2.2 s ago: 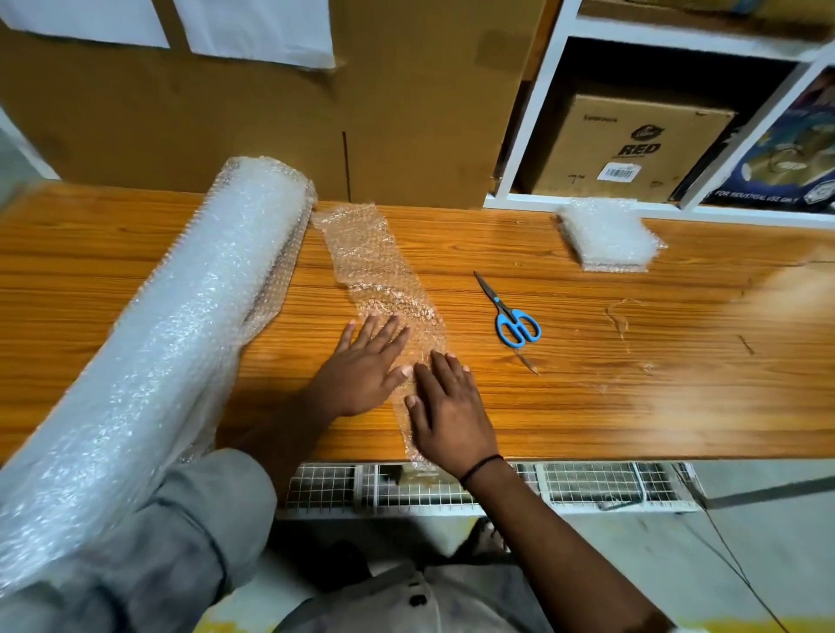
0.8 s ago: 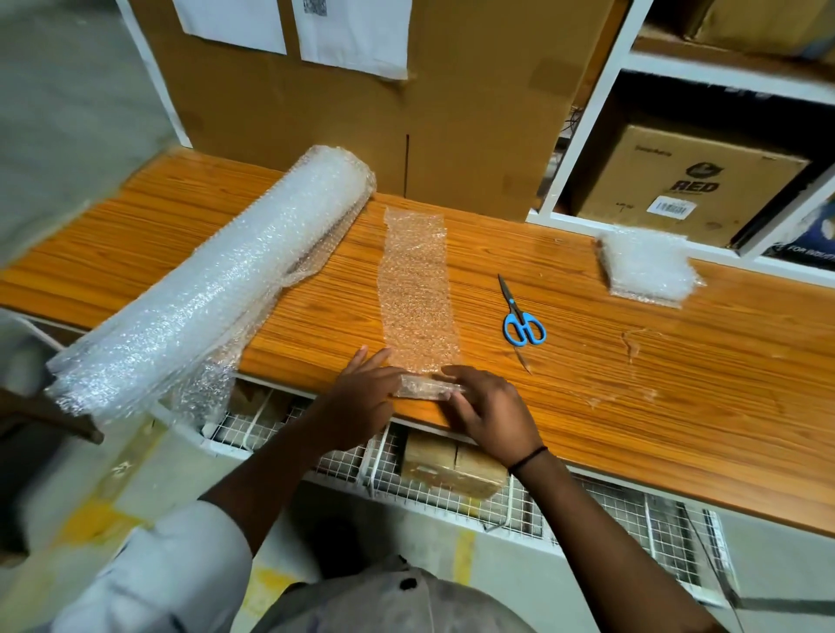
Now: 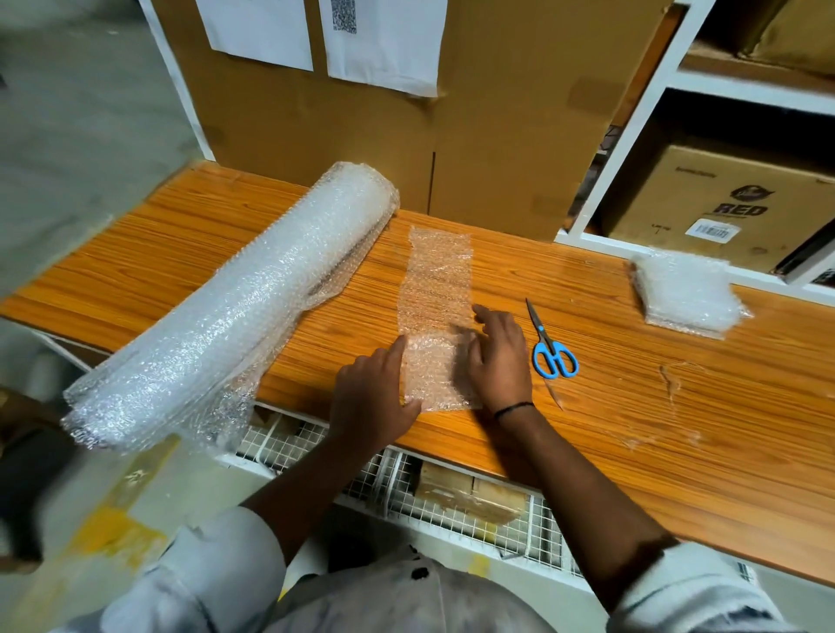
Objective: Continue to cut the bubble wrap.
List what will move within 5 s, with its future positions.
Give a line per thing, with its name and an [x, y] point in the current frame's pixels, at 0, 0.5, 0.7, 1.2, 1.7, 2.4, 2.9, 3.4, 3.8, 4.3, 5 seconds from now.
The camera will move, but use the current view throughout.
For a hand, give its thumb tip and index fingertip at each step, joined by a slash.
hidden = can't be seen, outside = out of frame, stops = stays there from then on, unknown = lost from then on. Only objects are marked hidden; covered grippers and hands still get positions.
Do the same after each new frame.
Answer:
small bubble wrap piece: [436, 324] [436, 316] [435, 313] [433, 294] [437, 287] [433, 273] [440, 272] [441, 266] [437, 271] stops
left hand: [424, 404]/[402, 337] [426, 410]/[431, 379] [415, 408]/[421, 394] [415, 346]/[413, 346] [422, 310]/[413, 260] [419, 319]/[422, 289] [425, 316]/[419, 291] [420, 311]/[427, 309] [428, 268]/[422, 283] [426, 266]/[415, 234] [441, 286]/[436, 264]
right hand: [472, 346]/[473, 315] [450, 386]/[444, 370] [447, 398]/[449, 368] [459, 374]/[466, 323] [460, 313]/[476, 294] [444, 306]/[447, 281] [438, 310]/[443, 288] [434, 322]/[449, 282] [457, 303]/[458, 287] [468, 270]/[473, 272] [445, 288]/[454, 270]

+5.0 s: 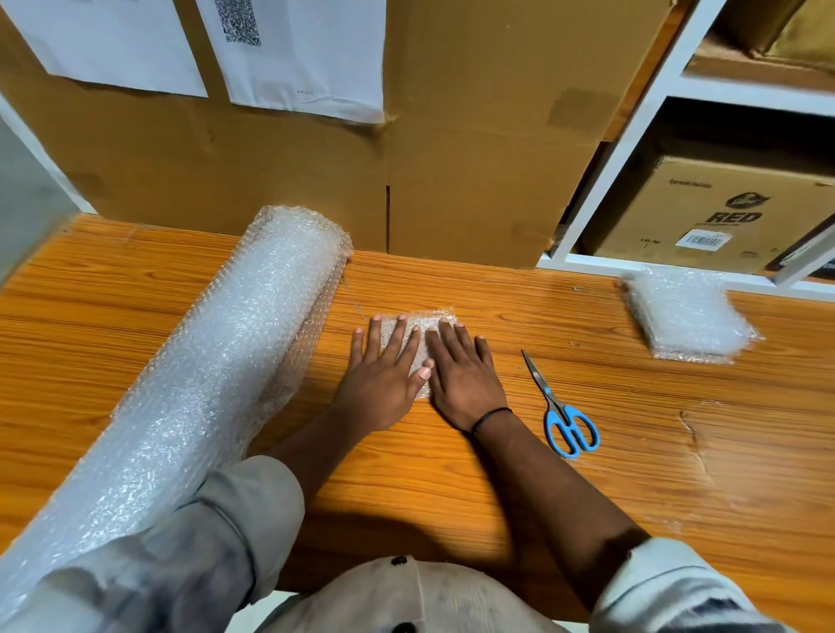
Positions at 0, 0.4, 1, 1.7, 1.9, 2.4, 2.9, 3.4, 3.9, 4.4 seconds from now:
small bubble wrap piece: [421, 343] [415, 344] [420, 352] [420, 336] [418, 338] [422, 332] [424, 335] [476, 320] [580, 303] [671, 281]
left hand: [426, 364]/[413, 326] [416, 369]/[399, 325] [413, 359]/[391, 312] [418, 354]/[392, 306] [419, 358]/[393, 311] [417, 359]/[390, 315] [413, 360]/[393, 310] [464, 337]/[449, 295] [581, 315]/[560, 279] [683, 300]/[678, 249]
right hand: [431, 361]/[434, 330] [422, 359]/[428, 326] [436, 309]/[434, 306] [434, 298]/[427, 294] [429, 303]/[422, 296] [443, 313]/[457, 313] [452, 325]/[452, 287] [507, 326]/[510, 303] [630, 307]/[637, 286] [725, 290]/[726, 267]

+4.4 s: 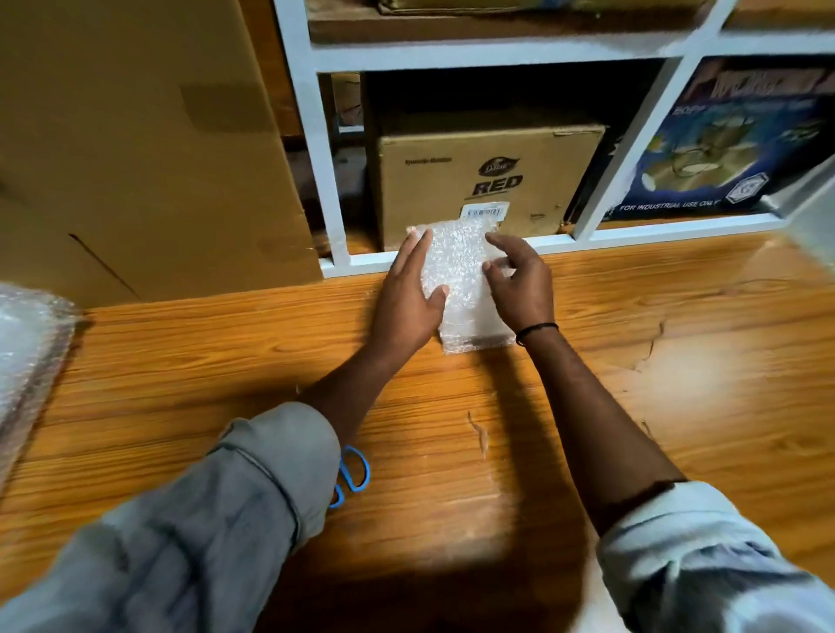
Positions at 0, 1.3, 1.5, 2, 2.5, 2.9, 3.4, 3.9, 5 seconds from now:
small bubble wrap piece: [459, 264] [457, 282] [454, 287] [455, 295] [451, 286] [480, 288] stops
bubble wrap roll: [21, 359] [21, 359] [21, 359] [21, 359] [21, 359] [21, 359] [21, 359] [21, 359] [15, 523]
left hand: [444, 291]/[426, 236] [466, 315]/[459, 286] [458, 314]/[451, 283] [459, 307]/[449, 273] [455, 302]/[439, 266] [407, 328]/[394, 284] [250, 393]/[238, 353] [9, 539]/[29, 486] outside
right hand: [490, 269]/[488, 243] [467, 280]/[468, 257] [464, 290]/[466, 263] [462, 310]/[462, 276] [463, 302]/[465, 269] [428, 328]/[427, 287] [288, 396]/[296, 347] [58, 527]/[97, 465] outside

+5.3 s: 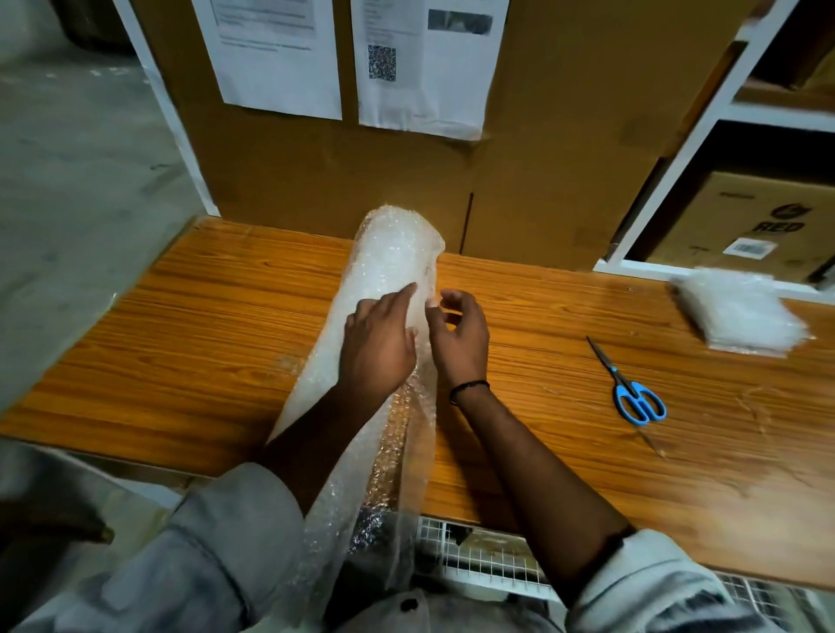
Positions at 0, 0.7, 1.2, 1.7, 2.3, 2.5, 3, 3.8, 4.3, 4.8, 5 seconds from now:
bubble wrap roll: [352, 385] [355, 369] [340, 366] [333, 366] [320, 355] [312, 349] [317, 345] [331, 348] stops
left hand: [411, 329]/[407, 277] [437, 326]/[448, 276] [460, 349]/[462, 304] [429, 372]/[436, 329] [431, 370]/[430, 328] [433, 381]/[434, 342] [456, 390]/[456, 350] [471, 380]/[468, 355] [523, 354]/[515, 319] [523, 355]/[515, 319] [521, 355]/[509, 326]
right hand: [433, 303]/[441, 295] [461, 308]/[469, 297] [473, 342]/[489, 317] [549, 348]/[549, 345] [533, 366]/[550, 355] [571, 364]/[589, 345] [533, 307]/[531, 312] [616, 385]/[621, 389] [564, 323]/[577, 320] [527, 269]/[540, 277] [511, 290]/[520, 275]

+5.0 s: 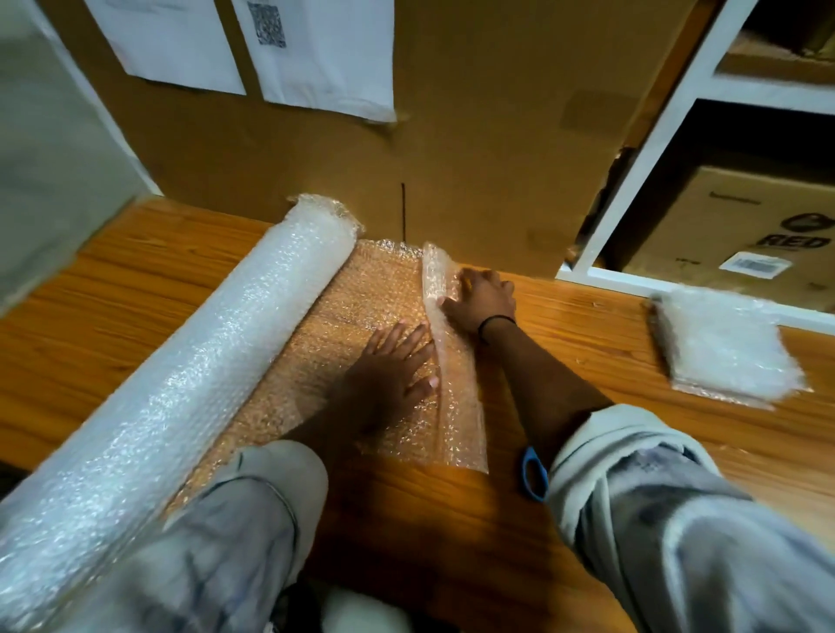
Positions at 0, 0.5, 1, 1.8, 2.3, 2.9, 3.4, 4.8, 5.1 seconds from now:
bubble wrap roll: [180, 376] [180, 376] [180, 376] [180, 376] [163, 384] [164, 377] [156, 384] stops
blue-handled scissors: [532, 470] [517, 459] [501, 448] [401, 520] [272, 582] [157, 600] [217, 573] [264, 540] [269, 535]
left hand: [432, 379]/[432, 342] [432, 377]/[434, 335] [401, 377]/[412, 335] [355, 438]/[364, 393] [342, 441]/[355, 428] [337, 434]/[349, 415] [344, 433]/[345, 429] [345, 436]/[355, 435] [346, 437]/[355, 434]
right hand: [443, 299]/[463, 280] [514, 322]/[523, 314] [526, 479]/[543, 480] [412, 500]/[440, 470] [316, 546]/[330, 525] [269, 532]/[279, 542] [298, 515]/[303, 530] [323, 486]/[331, 507] [323, 481]/[333, 503]

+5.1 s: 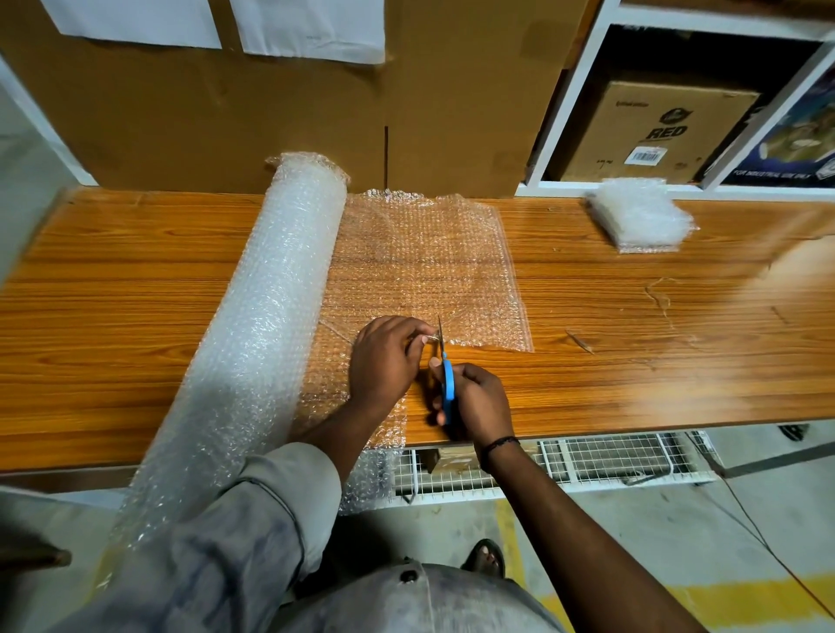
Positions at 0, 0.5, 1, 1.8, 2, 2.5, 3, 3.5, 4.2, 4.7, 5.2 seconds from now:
blue-handled scissors: [446, 372] [441, 374] [435, 370] [426, 372] [427, 368] [432, 348] [435, 329] [430, 310] [431, 294] [434, 281] [435, 271]
left hand: [419, 337]/[426, 333] [420, 338]/[427, 333] [410, 342]/[414, 318] [404, 340]/[410, 312] [404, 340]/[410, 311] [408, 342]/[410, 311] [406, 339]/[404, 306] [405, 338]/[402, 305] [406, 338]/[400, 302] [407, 338]/[402, 302] [408, 342]/[407, 305]
right hand: [430, 361]/[435, 383] [428, 366]/[434, 389] [420, 362]/[426, 385] [410, 367]/[420, 384] [411, 362]/[420, 381] [424, 350]/[423, 368] [428, 333]/[425, 347] [426, 313]/[422, 323] [416, 293]/[420, 309] [430, 286]/[425, 291] [437, 276]/[432, 283]

